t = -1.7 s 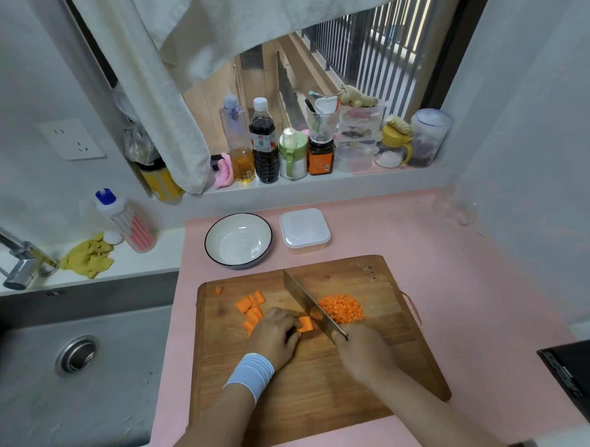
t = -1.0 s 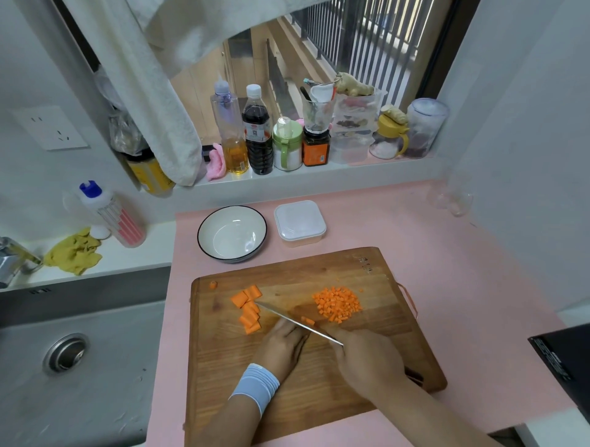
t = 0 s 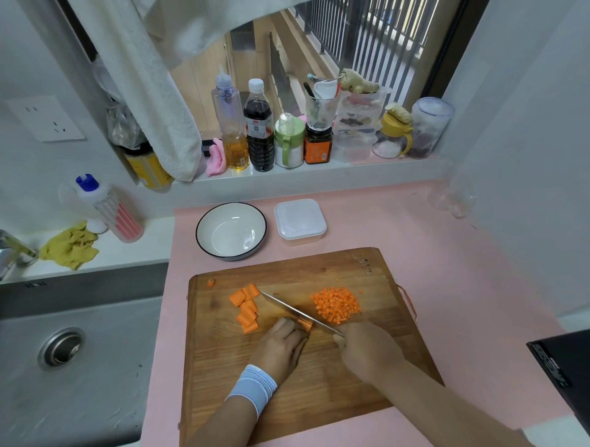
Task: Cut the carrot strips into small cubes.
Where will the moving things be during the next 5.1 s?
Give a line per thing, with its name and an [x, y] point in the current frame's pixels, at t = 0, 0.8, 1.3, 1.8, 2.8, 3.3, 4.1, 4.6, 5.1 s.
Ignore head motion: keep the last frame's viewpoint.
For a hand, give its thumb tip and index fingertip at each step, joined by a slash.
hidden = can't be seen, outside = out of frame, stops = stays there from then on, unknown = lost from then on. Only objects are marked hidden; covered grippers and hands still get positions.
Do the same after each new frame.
steel cleaver with dark handle: [307, 316] [309, 323] [305, 326] [311, 325] [308, 325] [297, 317] [301, 321] [303, 313] [306, 328]
left hand: [306, 335]/[308, 335] [305, 335]/[308, 335] [305, 334]/[307, 336] [306, 333]/[306, 335] [305, 333]/[304, 337] [304, 335]/[303, 338] [303, 333]/[305, 336] [301, 337]/[305, 338] [250, 281]/[263, 280]
right hand: [335, 332]/[339, 345] [338, 341]/[344, 355] [334, 337]/[332, 341] [336, 341]/[346, 359] [334, 342]/[344, 359] [322, 336]/[329, 351] [325, 342]/[329, 354] [324, 334]/[334, 353] [351, 334]/[335, 328]

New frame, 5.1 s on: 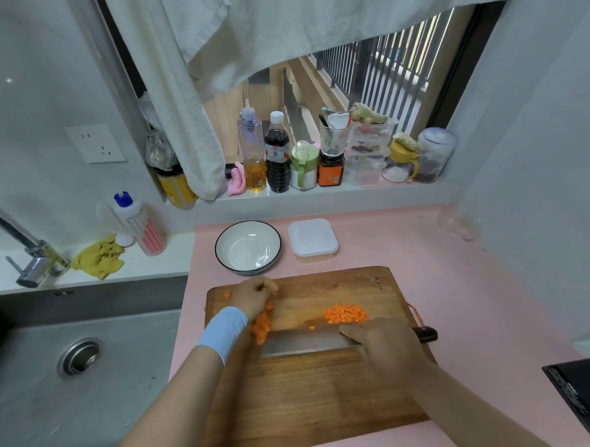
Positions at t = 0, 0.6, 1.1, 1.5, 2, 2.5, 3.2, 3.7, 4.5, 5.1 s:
steel cleaver with dark handle: [318, 340] [325, 344] [344, 339] [346, 307] [344, 312] [331, 320] [325, 325] [315, 330] [311, 330] [311, 332]
bunch of carrot slices and strips: hidden hidden [318, 339] [320, 333] [321, 341] [310, 337] [310, 340] [301, 340] stops
left hand: [265, 293]/[278, 292] [312, 312]/[317, 312] [269, 288]/[289, 288] [327, 338]/[326, 328] [325, 335]/[324, 335] [303, 334]/[305, 328] [316, 344]/[309, 319] [292, 340]/[302, 321] [301, 353]/[301, 342] [294, 352]/[302, 344]
right hand: [362, 347]/[346, 340] [384, 360]/[362, 349] [380, 348]/[361, 339] [368, 333]/[371, 351] [363, 338]/[363, 354] [351, 343]/[352, 359] [344, 348]/[342, 366] [332, 353]/[330, 373] [327, 356]/[327, 378] [326, 357]/[322, 376]

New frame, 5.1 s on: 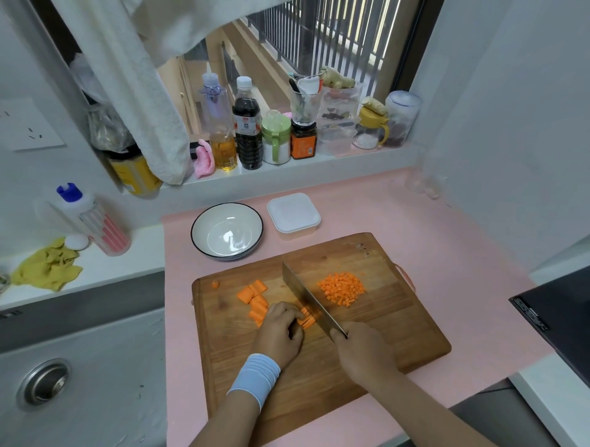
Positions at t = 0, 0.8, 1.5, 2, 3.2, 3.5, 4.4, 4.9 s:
steel cleaver with dark handle: [314, 305] [314, 308] [306, 301] [307, 313] [306, 310] [307, 315] [320, 297] [340, 279]
bunch of carrot slices and strips: [306, 319] [306, 316] [304, 316] hidden [302, 322] [302, 320] [302, 314] [336, 300]
left hand: [297, 328]/[304, 319] [304, 329]/[307, 328] [305, 328]/[306, 329] [303, 328]/[304, 329] [302, 328]/[302, 331] [301, 328]/[303, 330] [298, 325]/[300, 317] [315, 300]/[317, 292]
right hand: [334, 326]/[332, 344] [334, 330]/[332, 341] [327, 324]/[327, 337] [329, 336]/[326, 346] [326, 334]/[325, 346] [328, 339]/[326, 351] [339, 320]/[341, 340] [365, 295]/[366, 309]

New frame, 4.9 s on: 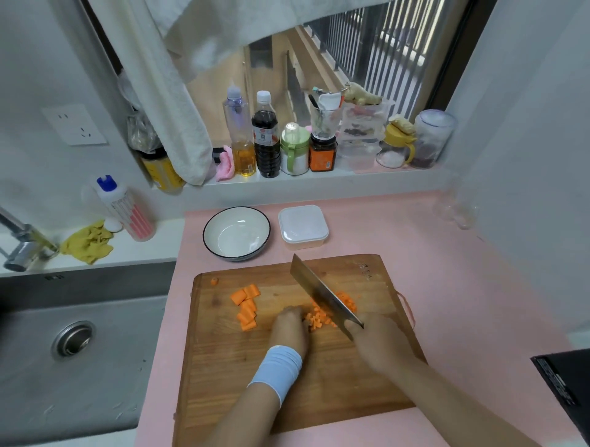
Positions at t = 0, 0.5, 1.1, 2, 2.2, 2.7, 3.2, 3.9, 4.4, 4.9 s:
steel cleaver with dark handle: [326, 298] [335, 293] [351, 319] [301, 306] [300, 313] [322, 302] [306, 311] [301, 326] [307, 316] [304, 320]
bunch of carrot slices and strips: [316, 319] [329, 320] hidden hidden hidden hidden hidden hidden hidden hidden
bunch of carrot slices and strips: [245, 315] [245, 315] [245, 315] [249, 314] [245, 312] [273, 319] [294, 324] [300, 320] [301, 323] hidden
left hand: [302, 314]/[307, 307] [282, 312]/[292, 296] [307, 314]/[335, 307] [251, 320]/[248, 316] [252, 321]/[244, 303] [278, 322]/[274, 312] [283, 334]/[291, 329] [293, 333]/[303, 326] [292, 332]/[300, 330] [292, 332]/[300, 330]
right hand: [348, 319]/[348, 333] [365, 304]/[356, 307] [395, 341]/[384, 333] [319, 325]/[323, 345] [318, 334]/[316, 352] [337, 324]/[334, 342] [327, 330]/[327, 347] [330, 344]/[320, 328] [331, 339]/[328, 347] [327, 344]/[327, 350]

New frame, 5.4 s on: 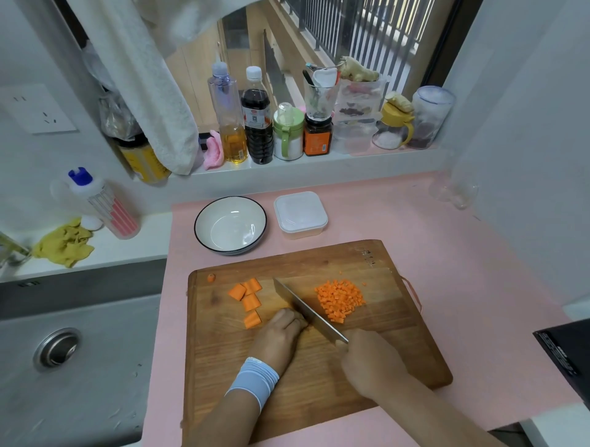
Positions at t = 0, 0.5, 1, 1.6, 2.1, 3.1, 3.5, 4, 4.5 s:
steel cleaver with dark handle: [313, 314] [311, 313] [313, 321] [311, 315] [333, 286] [315, 311] [312, 312] [308, 311] [305, 309]
right hand: [338, 335]/[340, 343] [337, 334]/[340, 344] [338, 342]/[343, 353] [334, 339]/[342, 351] [356, 309]/[358, 324] [339, 332]/[340, 351] [335, 335]/[335, 344] [331, 334]/[332, 342] [325, 333]/[328, 342]

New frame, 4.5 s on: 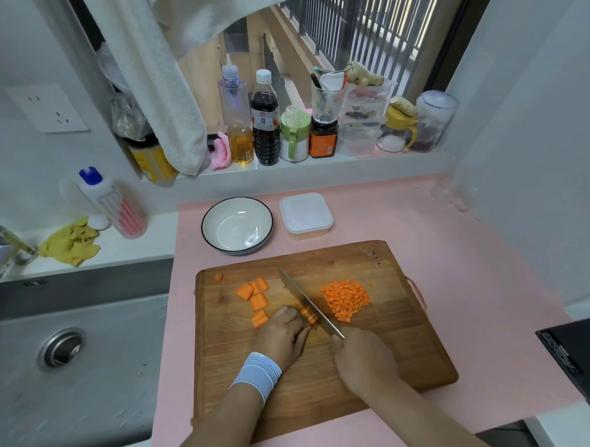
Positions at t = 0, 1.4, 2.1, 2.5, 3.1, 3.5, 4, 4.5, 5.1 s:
steel cleaver with dark handle: [313, 308] [310, 308] [310, 312] [313, 309] [339, 295] [343, 287] [356, 302] [346, 305] [289, 290]
bunch of carrot slices and strips: [309, 315] [310, 321] [306, 321] [304, 321] [337, 313] [348, 315] [350, 316] [350, 316] hidden
left hand: [308, 325]/[306, 329] [306, 326]/[307, 328] [307, 326]/[308, 330] [296, 324]/[298, 316] [322, 307]/[326, 307] [329, 318]/[342, 310] [308, 275]/[324, 282] [282, 272]/[301, 265] [243, 292]/[244, 282]
right hand: [335, 332]/[336, 341] [337, 338]/[336, 344] [332, 338]/[335, 346] [335, 332]/[336, 349] [363, 316]/[369, 331] [367, 307]/[369, 320] [404, 339]/[389, 324] [388, 313]/[369, 310] [310, 309]/[306, 316]

